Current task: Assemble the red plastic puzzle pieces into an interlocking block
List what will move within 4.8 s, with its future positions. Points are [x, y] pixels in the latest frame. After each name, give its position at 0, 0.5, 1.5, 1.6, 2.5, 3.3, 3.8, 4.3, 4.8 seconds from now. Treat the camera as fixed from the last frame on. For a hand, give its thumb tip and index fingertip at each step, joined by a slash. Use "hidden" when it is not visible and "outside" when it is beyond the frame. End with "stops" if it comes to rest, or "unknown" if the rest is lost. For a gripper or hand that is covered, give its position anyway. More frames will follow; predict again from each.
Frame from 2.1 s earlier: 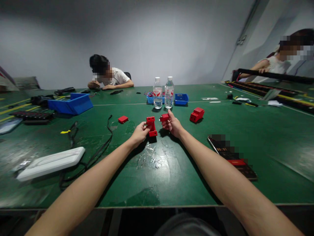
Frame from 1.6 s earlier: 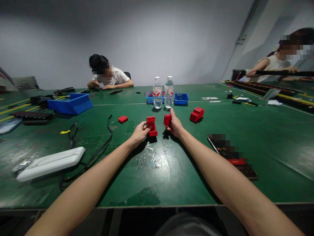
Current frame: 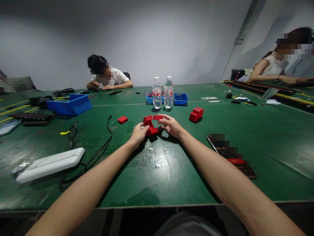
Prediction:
medium red puzzle piece: [158, 118] [157, 121] [156, 121] [155, 123] [150, 124] [150, 123] [149, 122] [151, 122] [152, 122]
left hand: [151, 125]/[148, 125] [151, 125]/[148, 124] [148, 122]/[153, 123] [151, 122]/[153, 122] [147, 121]/[153, 122] [148, 122]/[151, 123] [146, 121]/[152, 123] [146, 122]/[151, 120] [148, 124]/[148, 119]
right hand: [160, 121]/[159, 116] [159, 122]/[161, 115] [159, 118]/[160, 116] [157, 120]/[158, 116] [149, 127]/[145, 120] [150, 125]/[146, 118] [149, 128]/[148, 118] stops

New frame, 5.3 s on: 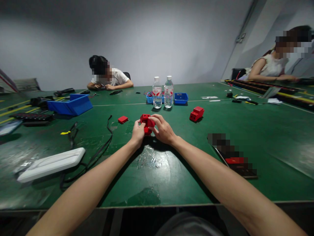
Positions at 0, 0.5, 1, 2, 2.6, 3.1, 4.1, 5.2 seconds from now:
large notched red puzzle piece: [146, 125] [147, 126] [148, 127] [148, 127] [148, 127] [148, 127] [147, 128] [151, 130]
left hand: [145, 122]/[144, 120] [146, 123]/[146, 121] [147, 123]/[147, 123] [149, 124]/[147, 121] [147, 124]/[148, 123] [149, 124]/[149, 122] [151, 122]/[151, 122] [154, 125]/[156, 126]
right hand: [151, 127]/[148, 119] [151, 127]/[149, 120] [154, 124]/[152, 116] [151, 127]/[149, 115] [151, 126]/[148, 115] [152, 126]/[148, 116] [148, 136]/[145, 117] [148, 138]/[149, 119]

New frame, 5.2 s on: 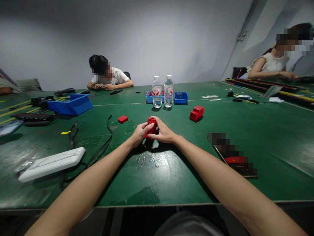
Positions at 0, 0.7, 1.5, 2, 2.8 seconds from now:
large notched red puzzle piece: [151, 130] [149, 133] [148, 136] [148, 136] [148, 133]
small flat red puzzle piece: [123, 119] [133, 120] [144, 120] [149, 121] [152, 126]
left hand: [154, 125]/[156, 126] [136, 123]/[129, 115] [148, 133]/[150, 123] [145, 121]/[146, 119] [152, 140]/[153, 124]
right hand: [148, 137]/[148, 118] [148, 135]/[150, 124] [147, 135]/[149, 127] [147, 136]/[147, 124] [155, 122]/[157, 126]

